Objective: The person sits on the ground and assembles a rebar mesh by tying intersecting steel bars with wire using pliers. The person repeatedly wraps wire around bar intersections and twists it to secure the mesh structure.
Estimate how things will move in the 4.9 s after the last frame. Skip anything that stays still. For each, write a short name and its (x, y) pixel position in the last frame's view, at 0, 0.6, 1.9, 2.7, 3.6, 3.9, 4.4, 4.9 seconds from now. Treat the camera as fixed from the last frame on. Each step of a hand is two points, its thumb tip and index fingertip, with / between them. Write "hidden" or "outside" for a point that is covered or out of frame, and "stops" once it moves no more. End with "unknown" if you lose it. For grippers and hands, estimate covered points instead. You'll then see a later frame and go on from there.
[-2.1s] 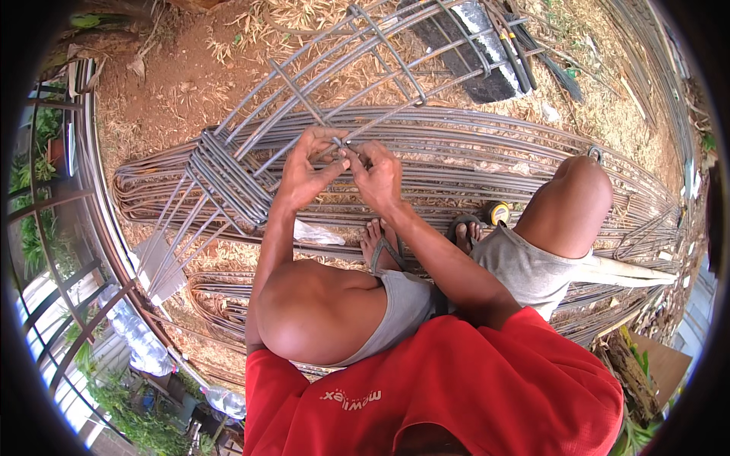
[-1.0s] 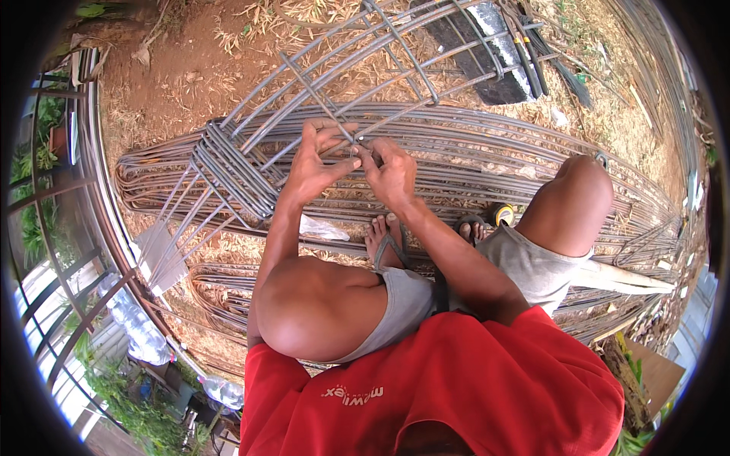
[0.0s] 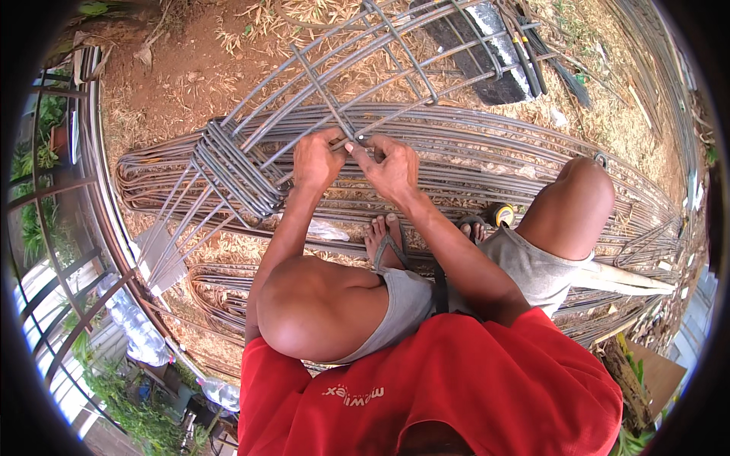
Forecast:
pliers with yellow-banded black handles: (521, 48) (521, 48) (521, 48) (521, 48) (521, 48) (521, 48) (523, 40) (427, 148)
thin tie wire: (347, 144) (344, 140) (358, 149) (360, 146) (352, 141) (353, 139) (358, 135) (360, 137)
left hand: (343, 148)/(341, 137) (329, 142)/(326, 129) (347, 152)/(345, 146) (352, 152)/(355, 140) (345, 130)/(341, 135) (348, 127)/(345, 138) (354, 123)/(354, 133) (356, 121)/(357, 129)
right hand: (357, 148)/(367, 148) (355, 145)/(364, 146) (364, 149)/(361, 162) (361, 150)/(372, 146) (358, 138)/(345, 153) (465, 132)/(466, 132) (522, 54)/(539, 50) (418, 159)/(412, 151)

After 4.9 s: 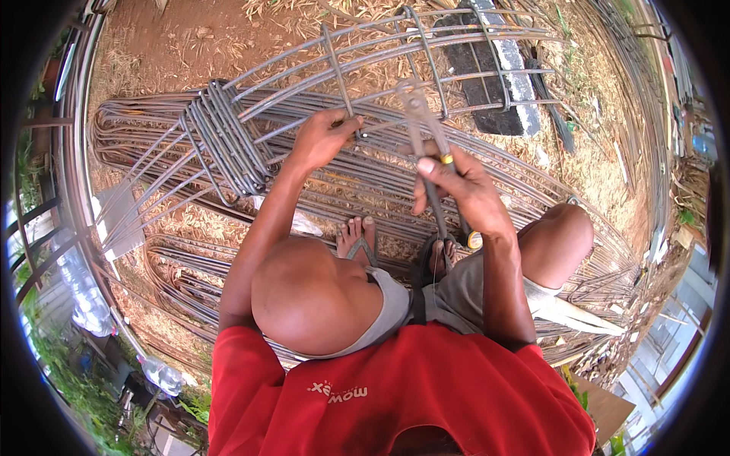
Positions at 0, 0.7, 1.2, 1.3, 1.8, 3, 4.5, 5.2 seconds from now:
pliers with yellow-banded black handles: (439, 160) (399, 183) (382, 194) (386, 193) (395, 182) (393, 193) (443, 127) (459, 73)
long steel rebar cage: (341, 78) (339, 80) (338, 79) (339, 80) (337, 79) (338, 82) (444, 75) (444, 75)
left hand: (361, 118)/(358, 127) (363, 121)/(355, 129) (362, 116)/(359, 130) (361, 117)/(358, 131) (363, 110)/(359, 129) (364, 111)/(365, 126) (436, 90)/(422, 101) (348, 105)/(341, 126)
right hand: (425, 168)/(416, 159) (394, 186)/(403, 167) (361, 200)/(371, 197) (373, 197)/(371, 202) (388, 185)/(396, 176) (400, 205)/(393, 216) (443, 158)/(462, 147) (470, 86)/(470, 65)

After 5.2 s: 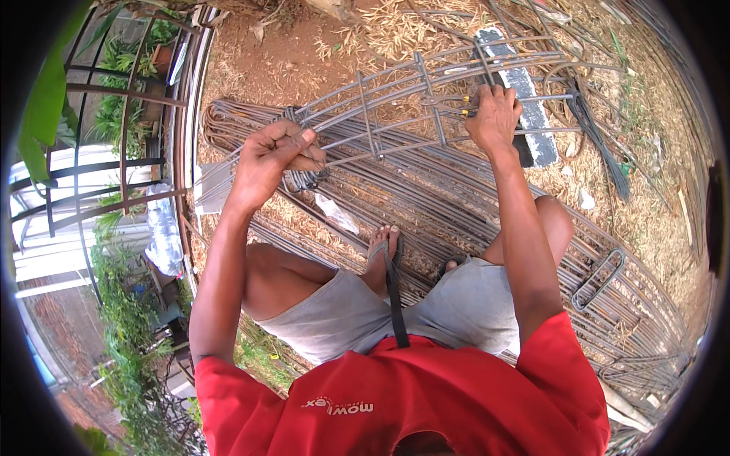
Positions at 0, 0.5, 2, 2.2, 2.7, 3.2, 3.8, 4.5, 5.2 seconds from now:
long steel rebar cage: (368, 112) (368, 112) (330, 130) (322, 132) (306, 136) (274, 140) (257, 149) stops
bunch of rectangular steel stirrups: (301, 160) (301, 160) (301, 160) (301, 160) (301, 160) (301, 160) (296, 146) (292, 148) (244, 173)
rectangular steel stirrup: hidden hidden hidden hidden (312, 138) (321, 130) stops
left hand: (309, 133)/(311, 144) (288, 114)/(292, 122) (242, 151)/(238, 142) (257, 147)/(257, 134) (260, 137)/(262, 130) (262, 133)/(260, 127) (296, 155)/(295, 152) (296, 155)/(288, 151) (235, 179)/(236, 178)
right hand: (479, 118)/(479, 98) (483, 114)/(479, 99) (364, 157)/(371, 159) (350, 172)/(356, 169) (326, 161)/(345, 155) (339, 152)/(351, 154) (343, 148)/(354, 148) (309, 166)/(316, 146) (264, 168)/(272, 166)

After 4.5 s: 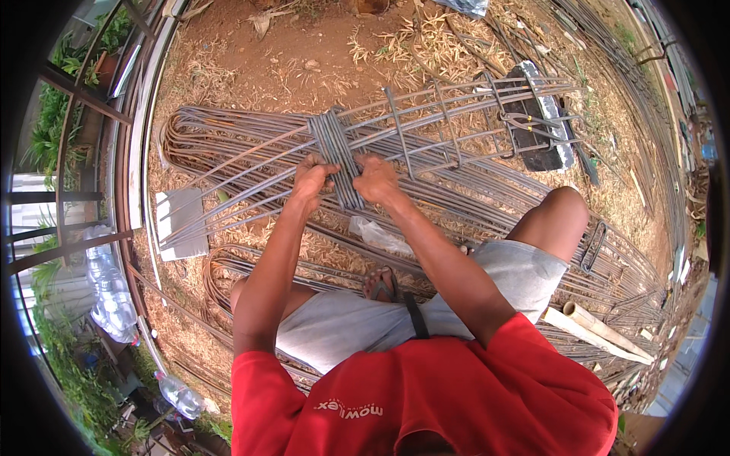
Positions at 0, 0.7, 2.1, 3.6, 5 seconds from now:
bunch of rectangular steel stirrups: (338, 157) (244, 196) (238, 196) (212, 208) (212, 208)
rectangular steel stirrup: hidden (278, 168) (329, 148) stops
left hand: (336, 168)/(326, 163) (228, 207)/(228, 205) (240, 184)/(231, 182) (256, 193)/(246, 187) (356, 132)/(364, 127)
right hand: (357, 180)/(357, 158) (286, 186)/(292, 185) (391, 218)/(390, 217) (452, 176)/(437, 183) (437, 181)/(423, 188)

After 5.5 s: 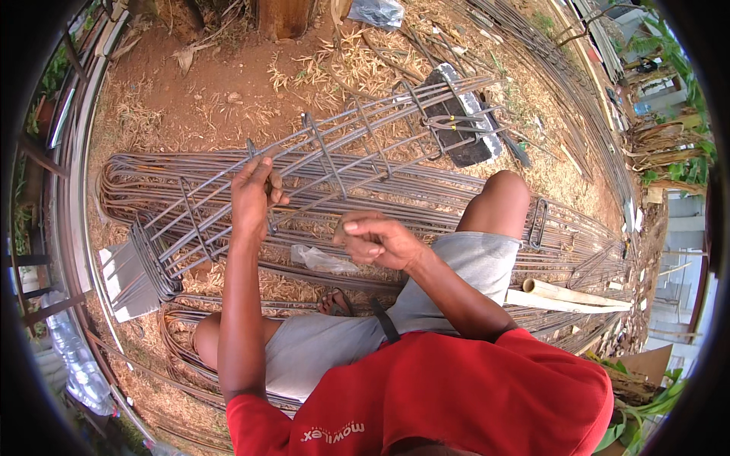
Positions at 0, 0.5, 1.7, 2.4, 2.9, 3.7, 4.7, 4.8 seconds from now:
rectangular steel stirrup: (326, 156) (326, 156) (326, 156) (326, 156) (321, 152) (300, 161) stops
thin tie wire: (314, 211) (323, 196) (320, 214) (348, 214) (363, 215) (347, 228) (332, 205) (330, 203)
left hand: (269, 158)/(275, 149) (274, 158)/(275, 148) (291, 163)/(294, 153) (321, 167)/(313, 149) (341, 200)/(339, 183) (327, 205)/(323, 189) stops
right hand: (350, 225)/(339, 242) (358, 210)/(345, 226) (333, 229)/(334, 228) (366, 224)/(355, 226) (377, 233)/(370, 231) (373, 246)/(365, 245) (343, 212)/(336, 207) (340, 205)/(332, 202)

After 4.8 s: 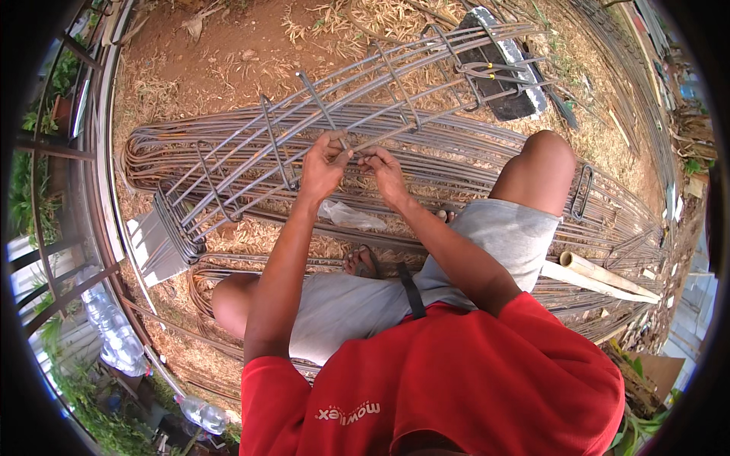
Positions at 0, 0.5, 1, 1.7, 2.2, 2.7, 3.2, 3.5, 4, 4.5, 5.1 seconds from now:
thin tie wire: (355, 156) (346, 155) (345, 153) (343, 161) (344, 159) (345, 161) (339, 159) (337, 157) (337, 159) (346, 155) (351, 155)
left hand: (350, 153)/(345, 137) (348, 153)/(343, 140) (343, 141)/(341, 146) (344, 167)/(342, 158) (342, 163)/(337, 149) (335, 163)/(333, 151) (321, 163)/(323, 156) (312, 155)/(320, 144) (324, 155)/(312, 154) (337, 142)/(334, 146) (340, 137)/(338, 143)
right hand: (367, 158)/(359, 154) (350, 161)/(351, 154) (348, 162)/(348, 156) (352, 163)/(350, 157) (348, 161)/(351, 153) (350, 162)/(352, 155) (350, 162)/(353, 155) (351, 161)/(355, 154) stops

